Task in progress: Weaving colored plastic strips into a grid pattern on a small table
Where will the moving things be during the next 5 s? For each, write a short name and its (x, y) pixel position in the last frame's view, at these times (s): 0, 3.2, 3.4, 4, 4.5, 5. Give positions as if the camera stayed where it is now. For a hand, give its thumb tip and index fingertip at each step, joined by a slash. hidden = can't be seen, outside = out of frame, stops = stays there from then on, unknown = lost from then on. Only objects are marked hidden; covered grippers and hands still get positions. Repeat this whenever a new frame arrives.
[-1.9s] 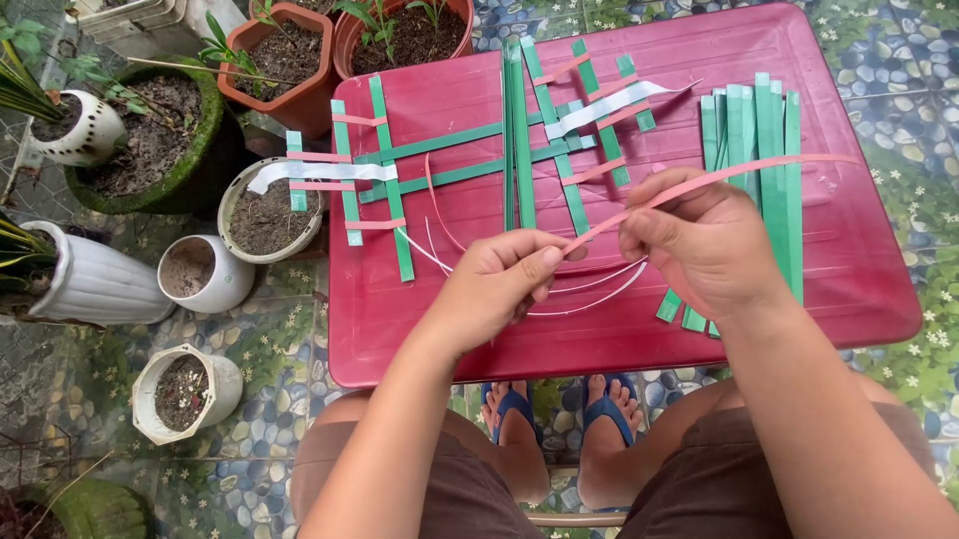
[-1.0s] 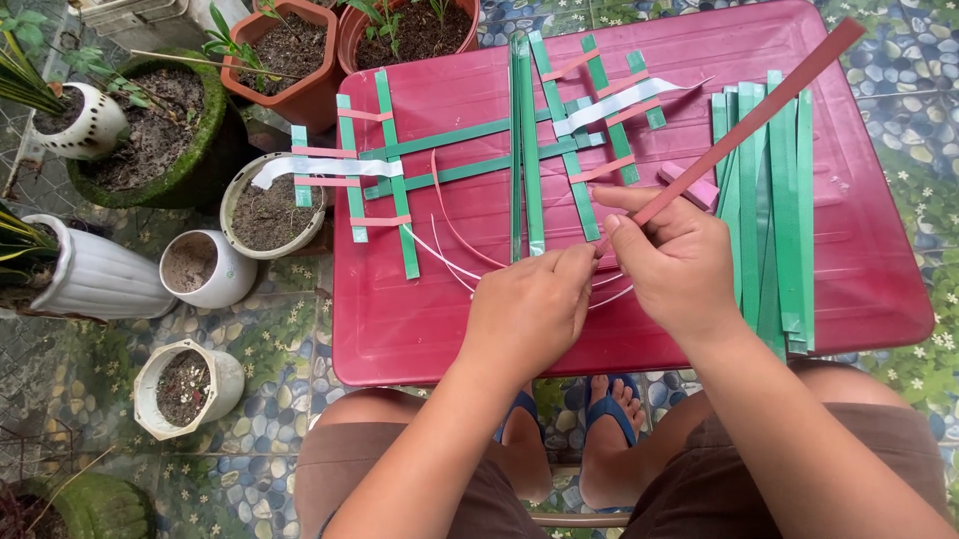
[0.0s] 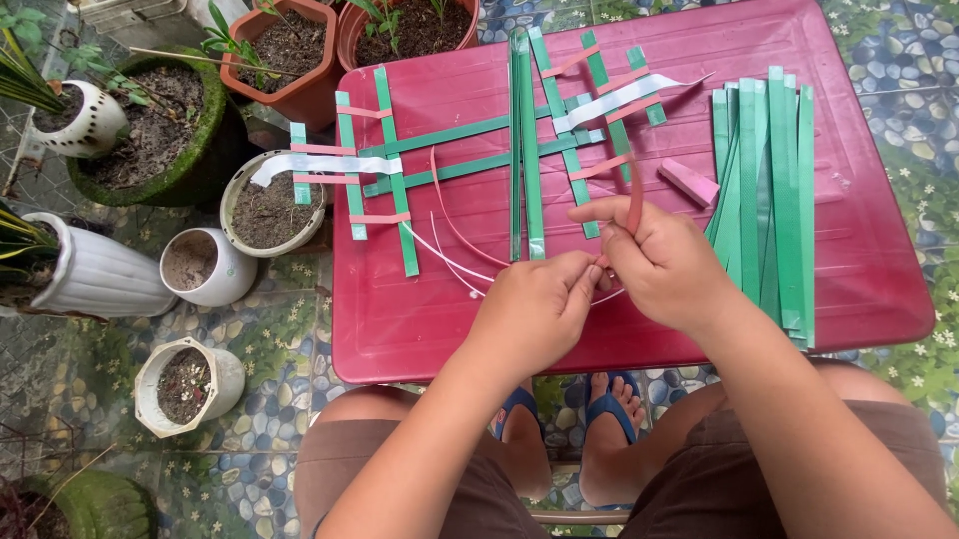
long pink plastic strip: (635, 187) (555, 136) (575, 143) (618, 230) (646, 212) (639, 214)
left hand: (592, 272)/(601, 284) (520, 220)/(550, 232) (544, 231)/(574, 242) (566, 251)/(583, 233) (558, 242)/(575, 234) (553, 242)/(570, 237)
right hand: (610, 229)/(573, 212) outside (673, 244)/(655, 204) (586, 237)/(579, 220) (596, 234)/(591, 216) (603, 234)/(595, 216)

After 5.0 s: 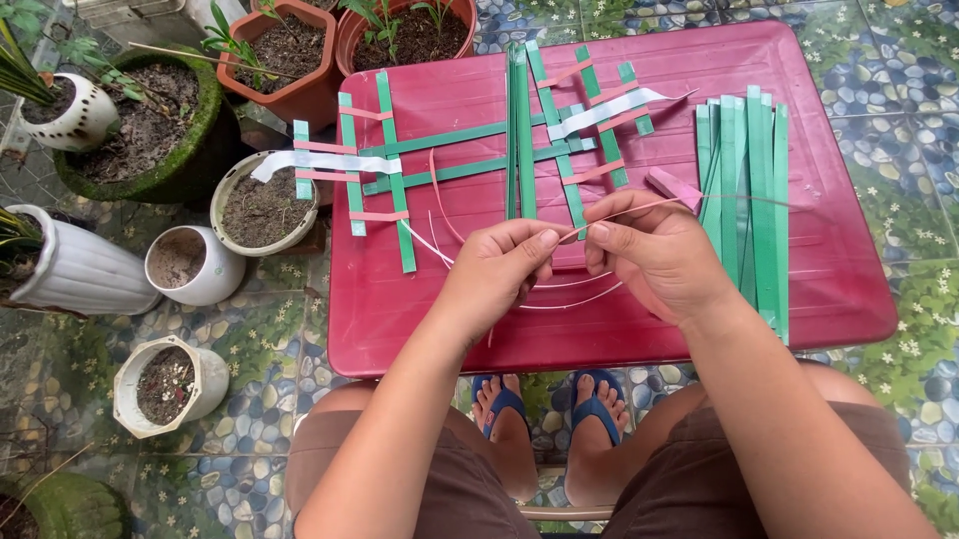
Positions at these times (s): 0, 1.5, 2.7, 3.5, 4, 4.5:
long pink plastic strip: (629, 211) (634, 185) (618, 197) (622, 201) (726, 154) (720, 162)
left hand: (549, 235)/(565, 232) (573, 259)/(587, 264) (576, 251)/(573, 237) (575, 257)/(581, 247) (556, 252)/(576, 259) (574, 266)/(598, 276)
right hand: (595, 229)/(588, 213) (588, 232)/(584, 217) (594, 218)/(589, 239) (598, 218)/(596, 228) (641, 183)/(634, 184) (571, 243)/(555, 233)

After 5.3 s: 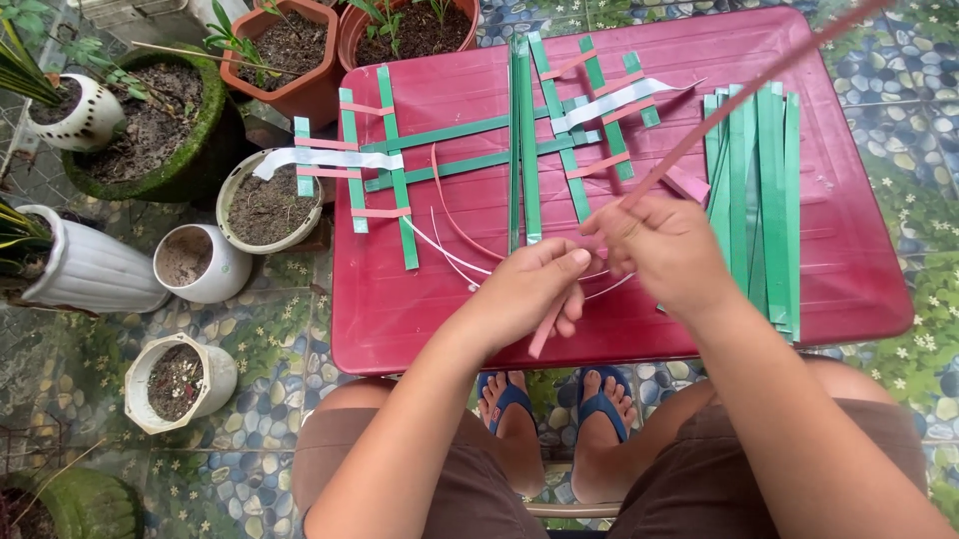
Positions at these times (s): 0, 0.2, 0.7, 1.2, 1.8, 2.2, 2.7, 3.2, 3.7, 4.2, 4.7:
long pink plastic strip: (697, 135) (657, 178) (594, 229) (544, 332) (543, 336) (591, 260) (626, 213) (696, 152) (734, 145) (690, 187) (635, 155)
left hand: (585, 256)/(595, 267) (577, 259)/(590, 286) (578, 258)/(598, 275) (583, 253)/(600, 273) (579, 269)/(602, 287) (582, 265)/(603, 285) (576, 265)/(596, 287) (578, 264)/(596, 290) (576, 263)/(589, 294) (576, 257)/(588, 286) (583, 265)/(595, 284)
right hand: (603, 207)/(587, 227) (585, 210)/(571, 237) (579, 211)/(570, 232) (585, 210)/(583, 251) (655, 170)/(638, 161) (659, 164)/(637, 182) (638, 178)/(620, 189) (646, 171)/(625, 183) (659, 171)/(643, 172) (590, 206)/(580, 229) (573, 221)/(571, 253)

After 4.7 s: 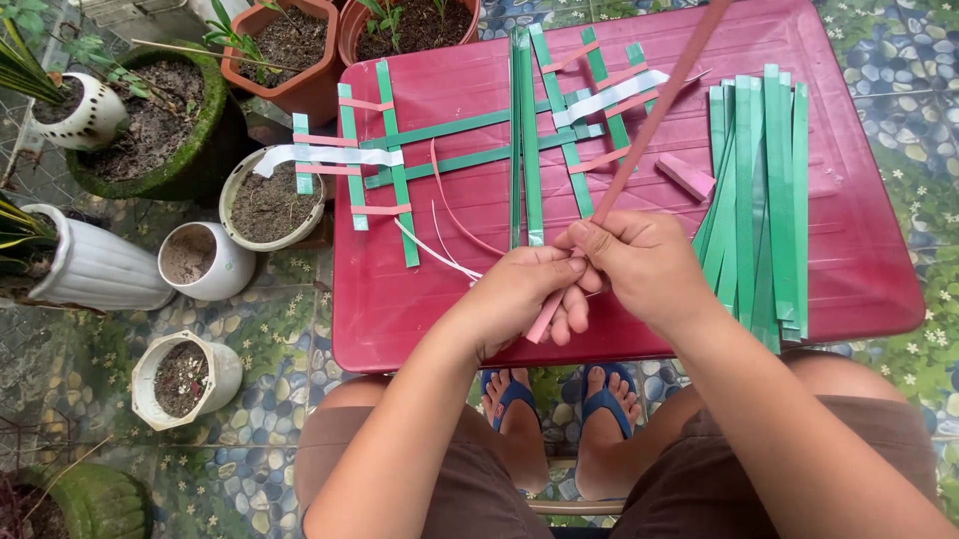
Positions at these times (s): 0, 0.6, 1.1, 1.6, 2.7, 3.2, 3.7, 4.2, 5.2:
long pink plastic strip: (637, 150) (620, 216) (615, 231) (579, 272) (545, 310) (588, 257) (644, 189) (652, 156) (741, 126)
left hand: (584, 263)/(596, 282) (576, 272)/(593, 292) (578, 277)/(591, 302) (577, 282)/(592, 308) (578, 270)/(595, 290) (581, 266)/(599, 290) (573, 262)/(588, 283) stops
right hand: (573, 219)/(572, 251) (615, 189)/(609, 219) (638, 173)/(629, 193) (645, 170)/(632, 188) (633, 173)/(631, 208) (662, 158)/(657, 194) (631, 181)/(620, 204) (578, 221)/(583, 256) (618, 187)/(614, 222)

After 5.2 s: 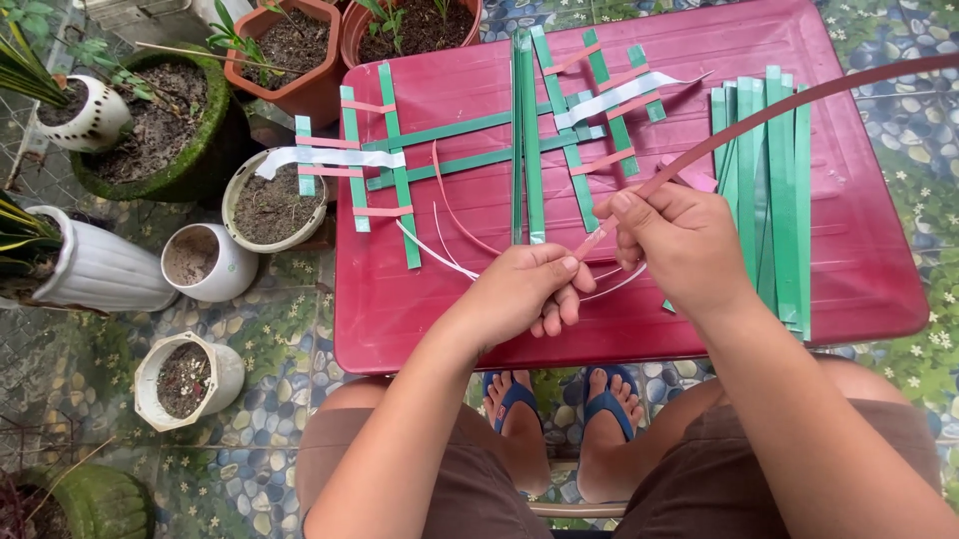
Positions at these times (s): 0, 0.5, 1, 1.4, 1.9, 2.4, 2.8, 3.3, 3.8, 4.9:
long pink plastic strip: (742, 127) (681, 152) (646, 175) (625, 215) (574, 271) (532, 361) (497, 405) (490, 387) (555, 242) (494, 136)
long pink plastic strip: (458, 223) (458, 223) (458, 223) (458, 223) (458, 223) (458, 223) (458, 223) (458, 223) (458, 223) (465, 255)
left hand: (572, 262)/(589, 282) (582, 270)/(595, 294) (582, 267)/(596, 289) (587, 269)/(600, 293) (584, 266)/(597, 288) (583, 258)/(596, 282) (581, 257)/(596, 275) (571, 240)/(594, 271) (524, 218)/(577, 222) (438, 197)/(441, 228)
right hand: (618, 189)/(614, 224) (631, 181)/(627, 212) (606, 197)/(605, 228) (632, 177)/(634, 214) (601, 196)/(601, 233) (578, 221)/(583, 259) (581, 214)/(584, 250) (666, 173)/(648, 172) (685, 163)/(670, 166) (689, 168)/(679, 164)

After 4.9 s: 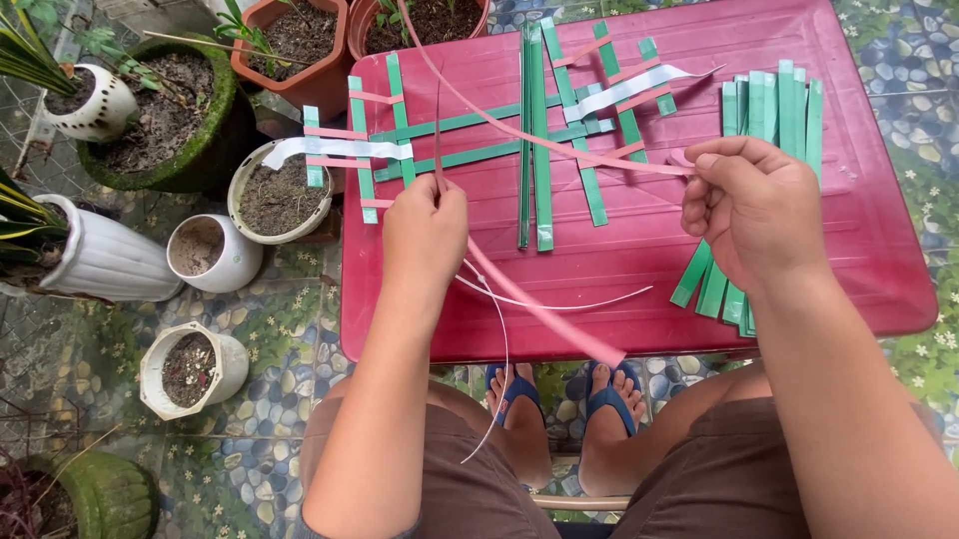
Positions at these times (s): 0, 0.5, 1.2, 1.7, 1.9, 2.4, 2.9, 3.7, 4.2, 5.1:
long pink plastic strip: (502, 127) (484, 119) (550, 52) (555, 48) (555, 56) (562, 56) (554, 50) (477, 187) (471, 152) (476, 176)
long pink plastic strip: (472, 247) (539, 243) (603, 124) (604, 121) (606, 124) (614, 120) (609, 120) (521, 153) (503, 208) (510, 208)
thin white plastic strip: (532, 305) (532, 305) (519, 298) (516, 247) (513, 239) (530, 264) (525, 238) stops
thin white plastic strip: (505, 337) (505, 337) (506, 328) (530, 272) (527, 264) (527, 280) (532, 251) stops
left hand: (446, 189)/(448, 220) (494, 208)/(502, 201) (482, 300)/(501, 290) (506, 258)/(500, 251) (497, 250)/(496, 246) (507, 272)/(507, 263) (525, 244)/(512, 238) (473, 164)/(497, 162) (482, 175)/(497, 167) (475, 176)/(489, 160)
right hand: (699, 161)/(690, 157) (591, 264)/(583, 225) (640, 194)/(651, 167) (644, 192)/(653, 168) (643, 192)/(652, 169) (649, 186)/(656, 164) (647, 188)/(654, 166) (592, 236)/(594, 213) (675, 188)/(652, 197) (671, 204)/(643, 208)

